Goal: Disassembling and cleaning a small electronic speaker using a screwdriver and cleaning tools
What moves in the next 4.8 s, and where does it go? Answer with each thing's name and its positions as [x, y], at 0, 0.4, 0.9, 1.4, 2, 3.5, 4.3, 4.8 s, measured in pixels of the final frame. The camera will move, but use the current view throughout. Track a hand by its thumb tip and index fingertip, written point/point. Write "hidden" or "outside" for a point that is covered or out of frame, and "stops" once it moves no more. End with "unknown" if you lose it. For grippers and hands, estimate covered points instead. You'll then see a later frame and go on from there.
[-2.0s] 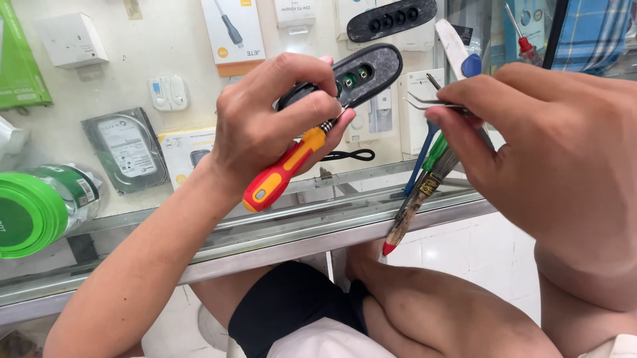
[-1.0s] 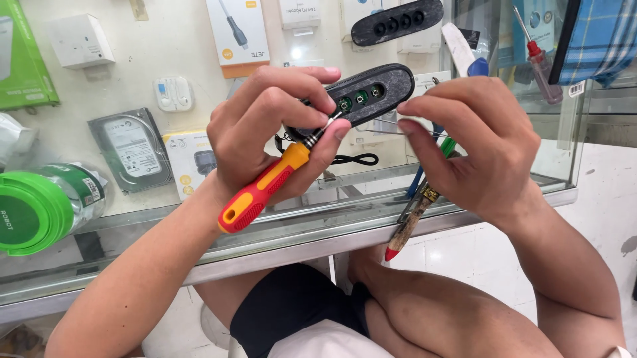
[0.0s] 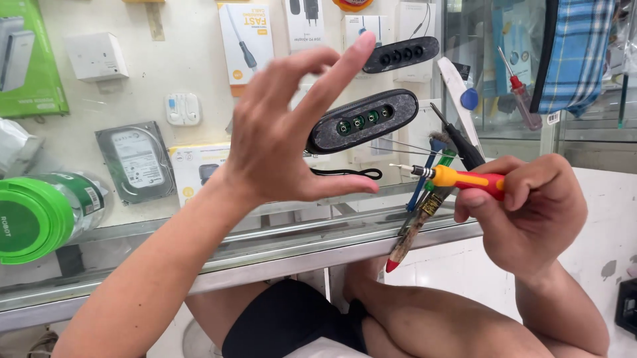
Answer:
black oval speaker: [362, 121] [374, 128] stops
red and yellow screwdriver: [466, 180] [456, 165] [452, 162] [426, 148] [432, 144] [430, 145] [437, 162] [432, 198]
metal screwdriver bit: [400, 166] [396, 152] [394, 149] [392, 143] [389, 141] [396, 146] [406, 160] hidden
left hand: [384, 189]/[362, 52] [362, 157]/[366, 95] [362, 159]/[365, 99] [360, 158]/[365, 97] [358, 164]/[363, 99] [359, 162]/[362, 102] [368, 157]/[362, 100] [404, 192]/[401, 174]
right hand: [470, 190]/[514, 209] [458, 171]/[461, 152] [451, 166]/[457, 152] [433, 146]/[425, 131] [406, 131]/[411, 141] [418, 143]/[428, 139] [416, 157]/[422, 150] [411, 194]/[406, 180]

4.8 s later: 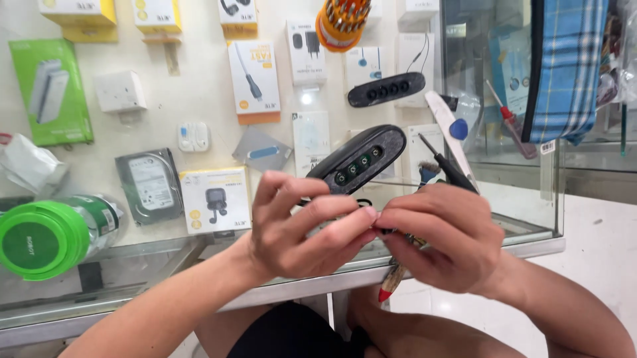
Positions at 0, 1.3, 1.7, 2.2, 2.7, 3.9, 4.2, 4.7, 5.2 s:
red and yellow screwdriver: [403, 235] [407, 28] [409, 49] [369, 85] [452, 102] [463, 137] [452, 138] [452, 166] [456, 159]
orange screwdriver bit holder: [341, 24] [345, 14] [345, 15] [353, 28] [367, 53] [373, 63] [378, 72] [379, 85] [379, 86]
left hand: [372, 229]/[370, 212] [353, 41]/outside [362, 44]/outside [369, 53]/[331, 16] [375, 74]/[341, 29] [375, 79]/[348, 40] [381, 89]/[346, 59] [393, 106]/[340, 74] [385, 100]/[342, 74]
right hand: [384, 230]/[380, 216] [370, 13]/[377, 9] [374, 30]/outside [385, 57]/[372, 74] [422, 92]/[459, 79] [434, 120]/[460, 110] [410, 120]/[416, 113] [426, 147]/[413, 145] [392, 145]/[385, 152]

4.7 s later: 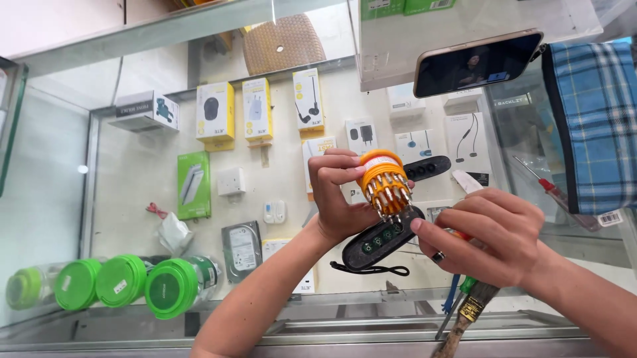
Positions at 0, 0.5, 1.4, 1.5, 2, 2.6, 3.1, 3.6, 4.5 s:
red and yellow screwdriver: [453, 242] [453, 236] [443, 237] [443, 237] hidden hidden [424, 214] [433, 194] [495, 251]
orange screwdriver bit holder: [384, 181] [387, 181] [387, 182] [387, 182] [391, 173] [395, 169] [394, 169] [388, 157] [371, 134]
left hand: [410, 191]/[357, 175] [405, 187]/[361, 174] [393, 184]/[359, 176] [391, 186]/[359, 176] [394, 183]/[366, 171] [394, 175]/[374, 169] [396, 174]/[377, 172] [399, 167]/[365, 157] [451, 233]/[444, 203]
right hand: [429, 225]/[416, 225] [396, 225]/[391, 230] [397, 238]/[380, 217] [399, 238]/[382, 217] [416, 221]/[398, 202] [420, 198]/[410, 192] [431, 190]/[424, 172] [446, 161]/[440, 151] [467, 216]/[465, 216]

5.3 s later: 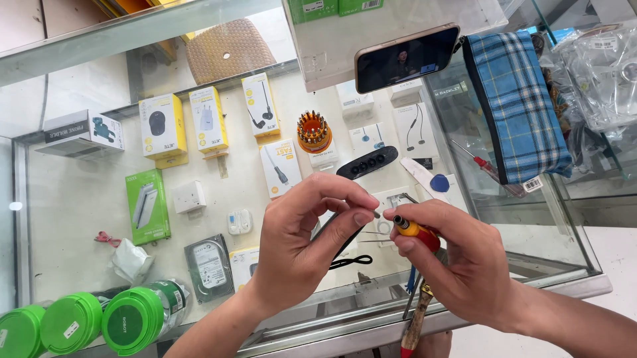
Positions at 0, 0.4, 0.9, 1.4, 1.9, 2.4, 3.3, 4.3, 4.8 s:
red and yellow screwdriver: [416, 232] [415, 241] [418, 240] [423, 240] [430, 240] [427, 240] [423, 239] [399, 238] [399, 237]
metal screwdriver bit: [377, 214] [386, 223] [390, 226] [391, 228] [388, 235] [368, 230] [369, 230] [361, 224] [365, 227]
left hand: [366, 211]/[369, 204] [381, 222]/[383, 215] [383, 226]/[384, 216] [385, 227]/[392, 220] [380, 238]/[373, 191] [352, 269]/[338, 199] [347, 264]/[334, 197] [353, 269]/[331, 210] [351, 264]/[331, 214]
right hand: [402, 238]/[394, 215] [399, 247]/[392, 222] [403, 248]/[397, 222] [406, 250]/[412, 221] [409, 250]/[418, 223] [396, 242]/[381, 232] [400, 238]/[378, 229] [382, 227]/[367, 227] [406, 226]/[375, 232]

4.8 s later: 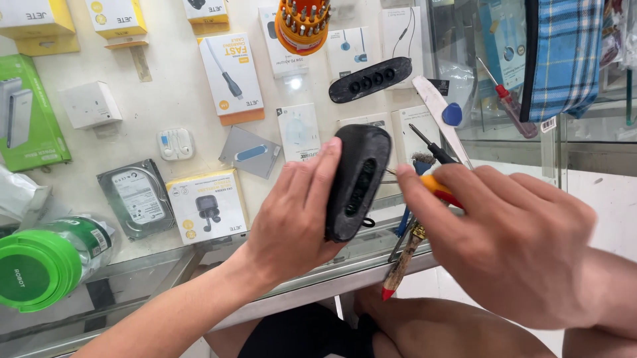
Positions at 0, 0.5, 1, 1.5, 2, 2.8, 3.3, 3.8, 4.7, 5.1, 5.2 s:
red and yellow screwdriver: [441, 190] [420, 166] [426, 166] [432, 166] [437, 170] [462, 186] [417, 208] [401, 214] [401, 219] [414, 212] [405, 216]
metal screwdriver bit: [390, 172] [373, 163] [379, 164] [381, 163] [389, 169] [400, 185] [372, 209] [370, 207] stops
left hand: [356, 215]/[334, 150] [357, 217]/[322, 146] [357, 219]/[325, 147] [355, 213]/[324, 146] [354, 219]/[332, 145] [349, 227]/[347, 150] [346, 224]/[345, 150] [351, 225]/[344, 150] [352, 220]/[338, 151] stops
right hand: [454, 175]/[403, 180] [447, 136]/[440, 197] [392, 160]/[400, 177] [401, 156]/[402, 175] [455, 148]/[414, 174] [427, 192]/[422, 185] [397, 225]/[389, 207] [364, 276]/[385, 205] [391, 218]/[374, 207] [389, 198]/[377, 204] [387, 209]/[377, 206]

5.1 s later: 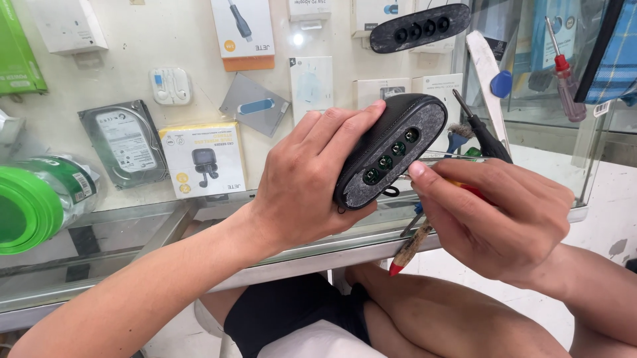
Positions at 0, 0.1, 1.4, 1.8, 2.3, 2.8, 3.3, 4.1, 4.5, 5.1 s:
black oval speaker: [390, 151] [391, 151] [392, 154] [393, 154] [393, 152] [393, 147] [378, 148] [383, 141] [395, 149] [394, 163]
red and yellow screwdriver: [460, 186] [451, 190] [450, 185] [450, 188] [462, 186] [475, 183] [489, 180] [458, 200] [447, 210] [433, 228]
metal screwdriver bit: [404, 176] [404, 177] hidden hidden [411, 178] [405, 175] [390, 182] hidden hidden hidden
left hand: [381, 189]/[379, 108] [383, 190]/[378, 107] [383, 193]/[383, 110] [385, 193]/[386, 110] [382, 186]/[386, 107] [407, 195]/[386, 108] [370, 174]/[375, 123] [385, 167]/[395, 178] [391, 179]/[405, 184] [404, 211]/[411, 209]
right hand: [430, 168]/[416, 173] [431, 180]/[418, 175] [432, 170]/[416, 179] [433, 177]/[419, 173] [428, 182]/[433, 182] [420, 185]/[428, 181] [442, 179]/[429, 163] [441, 191]/[424, 182] [433, 203]/[434, 188] [430, 223]/[434, 211]

